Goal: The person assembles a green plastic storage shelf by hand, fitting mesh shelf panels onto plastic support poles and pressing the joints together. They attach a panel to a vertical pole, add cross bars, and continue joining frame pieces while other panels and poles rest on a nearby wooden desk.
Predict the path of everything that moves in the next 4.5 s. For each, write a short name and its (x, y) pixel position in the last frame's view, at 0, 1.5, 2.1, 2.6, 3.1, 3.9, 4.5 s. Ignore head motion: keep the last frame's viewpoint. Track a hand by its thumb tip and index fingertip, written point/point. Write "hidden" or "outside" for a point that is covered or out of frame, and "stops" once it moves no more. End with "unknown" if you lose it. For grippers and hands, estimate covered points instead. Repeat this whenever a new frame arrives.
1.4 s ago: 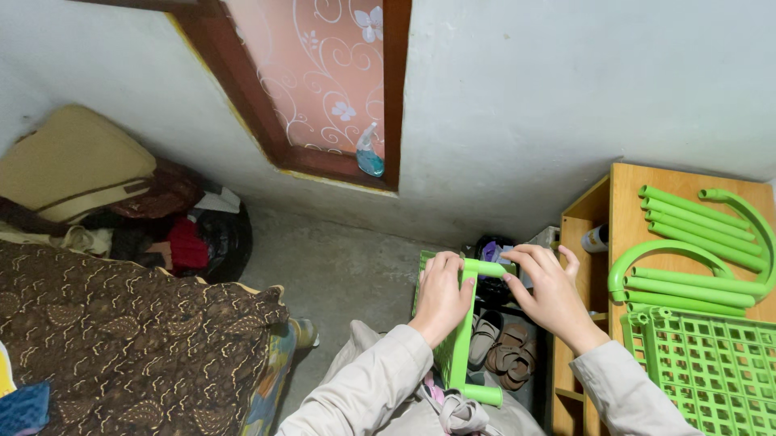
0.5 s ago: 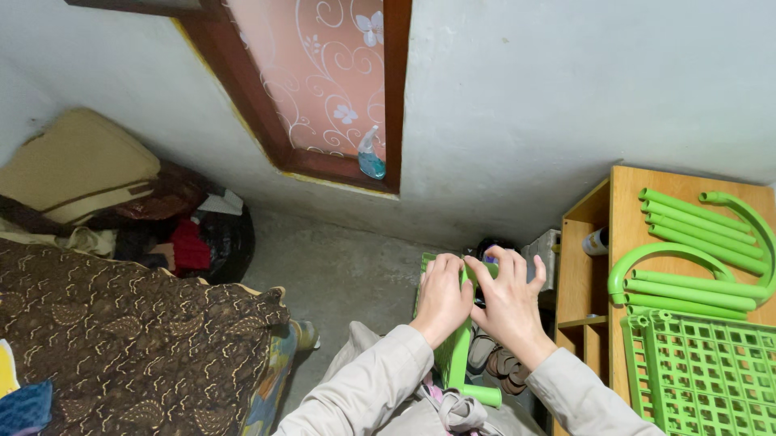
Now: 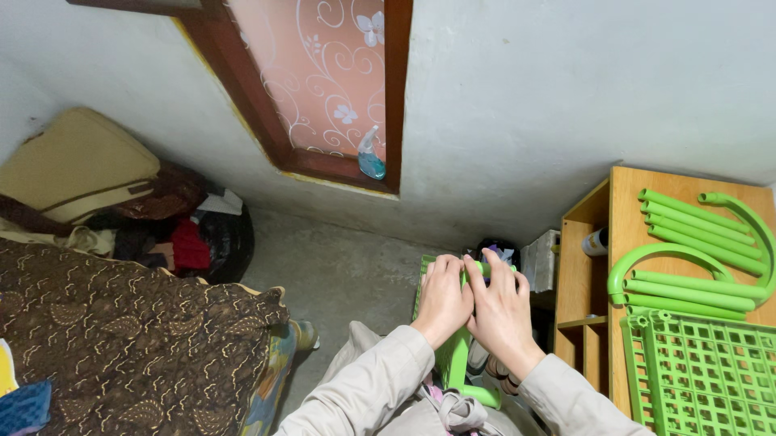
green mesh shelf panel with short legs: (453, 334) (468, 288) (467, 283) (458, 274) (458, 291) (465, 299) (459, 312)
left hand: (467, 284)/(464, 267) (463, 268)/(435, 249) (457, 289)/(451, 269) (457, 295)/(448, 268) (468, 303)/(450, 271) (477, 280)/(461, 278) (452, 268)/(452, 238)
right hand: (468, 300)/(468, 255) (463, 283)/(477, 263) (473, 289)/(468, 270) (480, 283)/(460, 253) (473, 277)/(456, 265) (478, 273)/(486, 232) (472, 285)/(479, 242)

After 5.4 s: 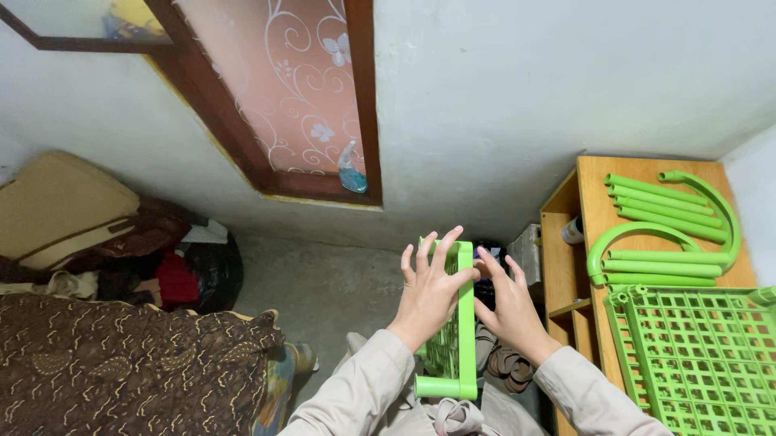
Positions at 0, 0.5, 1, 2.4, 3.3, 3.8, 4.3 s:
green mesh shelf panel with short legs: (456, 325) (481, 332) (522, 339) (486, 306) (446, 328) (446, 333) (448, 334)
straight green plastic pole: (667, 257) (667, 257) (667, 259) (578, 241) (517, 254) (519, 257) (525, 260)
left hand: (455, 288)/(473, 278) (488, 295)/(506, 284) (523, 300)/(549, 299) (479, 271)/(500, 269) (450, 296)/(463, 292) (455, 295)/(465, 295) (459, 296)/(469, 294)
right hand: (469, 299)/(481, 251) (503, 308)/(507, 262) (588, 283)/(589, 271) (544, 243)/(539, 224) (486, 266)/(475, 246) (489, 265)/(484, 249) (490, 267)/(490, 251)

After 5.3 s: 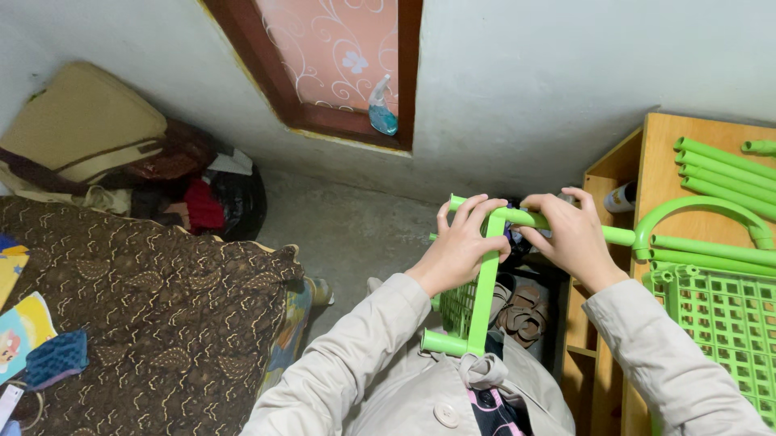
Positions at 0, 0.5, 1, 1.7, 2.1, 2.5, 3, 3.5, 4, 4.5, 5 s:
left hand: (487, 259)/(496, 258) (490, 265)/(498, 265) (487, 264)/(497, 262) (482, 258)/(491, 257) (490, 261)/(497, 261) (488, 261)/(494, 258) (486, 268)/(492, 266) (478, 259)/(486, 259) (498, 241)/(472, 206) (491, 242)/(472, 217) (492, 241)/(478, 216)
right hand: (519, 227)/(527, 204) (519, 236)/(520, 219) (509, 228)/(528, 216) (525, 224)/(526, 204) (527, 234)/(526, 210) (520, 231)/(517, 209) (519, 228)/(526, 214) (510, 227)/(521, 206) (509, 226)/(520, 208) (686, 167)/(666, 132) (646, 169)/(610, 149)

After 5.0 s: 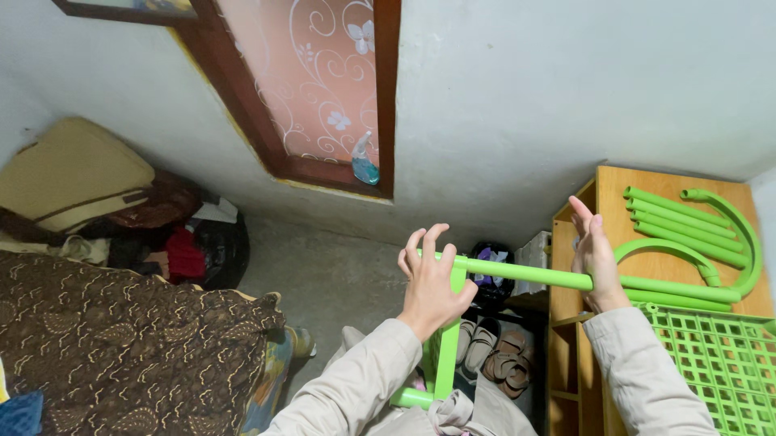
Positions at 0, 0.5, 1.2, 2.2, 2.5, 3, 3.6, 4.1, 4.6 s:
straight green plastic pole: (529, 274) (516, 265) (508, 263) (518, 267) (519, 268) (516, 269) (510, 266) (508, 264) (492, 255)
left hand: (468, 284)/(454, 260) (456, 282)/(440, 259) (449, 283)/(433, 259) (460, 284)/(445, 256) (460, 284)/(444, 257) (458, 285)/(442, 259) (456, 285)/(438, 256) (454, 288)/(439, 252) (446, 280)/(426, 247)
right hand: (601, 215)/(570, 197) (579, 200)/(545, 191) (548, 206)/(532, 201) (473, 273)/(480, 257) (470, 271)/(481, 262) (464, 268)/(478, 271) (468, 273)/(483, 261) (466, 266)/(478, 267) (469, 274)/(455, 239)

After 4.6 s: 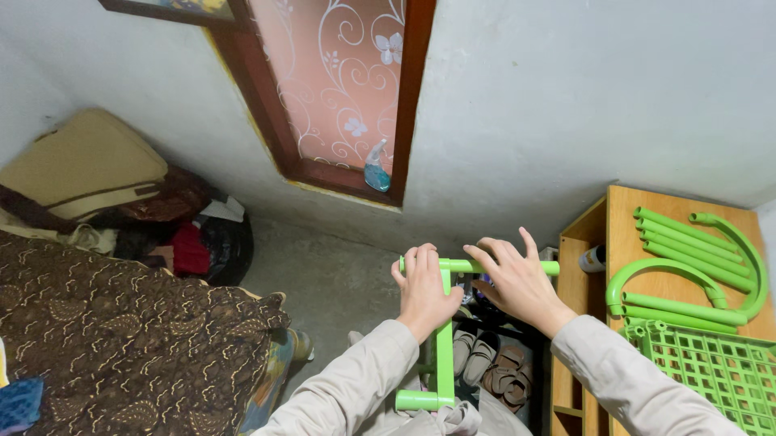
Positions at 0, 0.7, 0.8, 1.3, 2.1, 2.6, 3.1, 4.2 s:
green mesh shelf panel with short legs: (441, 339) (443, 336) (444, 335) (445, 317) (459, 275) (465, 298) (497, 301) (530, 299)
straight green plastic pole: (504, 266) (510, 267) (511, 266) (492, 243) (532, 220) (518, 239) (555, 247) (581, 237)
straight green plastic pole: (683, 308) (683, 308) (683, 308) (683, 308) (683, 308) (683, 308) (683, 308) (661, 308)
left hand: (455, 289)/(437, 255) (461, 289)/(443, 255) (462, 287)/(444, 250) (436, 286)/(433, 258) (468, 336)/(455, 299) (479, 338)/(463, 317) (512, 346)/(497, 324) (543, 338)/(522, 317)
right hand: (478, 285)/(467, 249) (463, 337)/(441, 328) (463, 334)/(441, 324) (460, 308)/(444, 294) (483, 269)/(470, 261) (489, 285)/(472, 262) (543, 321)/(529, 288) (617, 304)/(619, 288)

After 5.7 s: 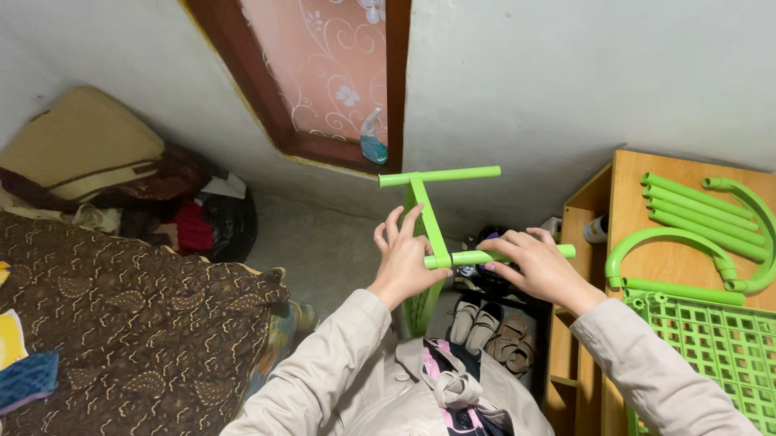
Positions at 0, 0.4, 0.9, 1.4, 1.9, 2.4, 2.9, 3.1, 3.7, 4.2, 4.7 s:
green mesh shelf panel with short legs: (424, 248) (429, 244) (435, 248) (433, 248) (438, 252) (435, 244) (437, 239) (437, 250) (441, 255) (430, 237) (443, 243)
straight green plastic pole: (461, 174) (474, 171) (483, 179) (480, 178) (485, 189) (482, 173) (490, 173) (488, 190) (495, 198) (478, 164) (489, 170)
straight green plastic pole: (513, 254) (506, 251) (509, 266) (511, 260) (514, 271) (508, 268) (511, 268) (512, 272) (510, 292) (504, 256) (519, 260)
left hand: (448, 278)/(427, 264) (447, 280)/(429, 261) (448, 282)/(429, 264) (449, 282)/(429, 263) (453, 286)/(433, 271) (452, 285)/(437, 266) (451, 281)/(432, 263) (451, 291)/(431, 272) (450, 301)/(433, 282) (446, 278)/(429, 261) (458, 282)/(438, 263)
right hand: (489, 267)/(483, 248) (482, 267)/(476, 248) (476, 277)/(478, 256) (480, 273)/(482, 255) (478, 282)/(481, 263) (476, 280)/(478, 260) (475, 277)/(476, 258) (473, 285)/(476, 267) (469, 289)/(471, 294) (471, 270)/(471, 252) (477, 272)/(477, 251)

